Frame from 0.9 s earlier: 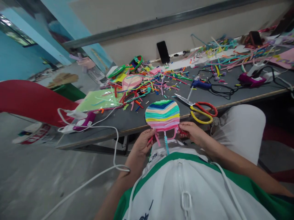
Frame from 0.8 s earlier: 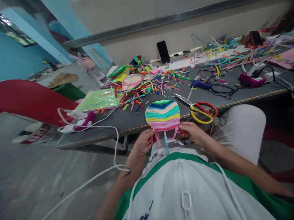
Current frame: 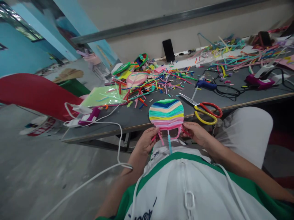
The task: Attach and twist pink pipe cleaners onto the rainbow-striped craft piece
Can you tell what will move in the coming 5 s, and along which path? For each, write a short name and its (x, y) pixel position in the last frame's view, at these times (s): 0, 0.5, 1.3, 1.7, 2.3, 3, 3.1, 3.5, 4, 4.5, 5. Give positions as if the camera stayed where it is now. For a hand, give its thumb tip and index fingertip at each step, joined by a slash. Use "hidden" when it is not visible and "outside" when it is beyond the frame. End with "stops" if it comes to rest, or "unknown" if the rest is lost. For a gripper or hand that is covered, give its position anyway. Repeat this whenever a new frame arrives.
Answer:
rainbow-striped pipe cleaner craft: (166, 116) (166, 114) (164, 114) (164, 114) (163, 114) (154, 110) (151, 109) (142, 107) (141, 108) (140, 110) (143, 120)
scissors with red and yellow handles: (201, 108) (201, 108) (201, 108) (201, 108) (201, 108) (201, 108) (201, 108) (199, 108) (200, 109) (201, 118) (187, 117)
left hand: (161, 128)/(160, 129) (161, 128)/(160, 130) (164, 129)/(165, 130) (164, 128)/(164, 129) (165, 128)/(165, 129) (156, 126)/(156, 127) (154, 126)/(154, 127) (148, 126)/(149, 125) (148, 126)/(148, 125) (148, 128)/(148, 127) (156, 135)/(157, 132)
right hand: (183, 124)/(181, 128) (181, 128)/(181, 129) (181, 125)/(180, 126) (183, 123)/(180, 126) (182, 123)/(180, 126) (185, 127)/(181, 123) (194, 120)/(188, 113) (198, 114)/(198, 108) (206, 114)/(203, 104) (194, 127)/(192, 114) (172, 122)/(179, 110)

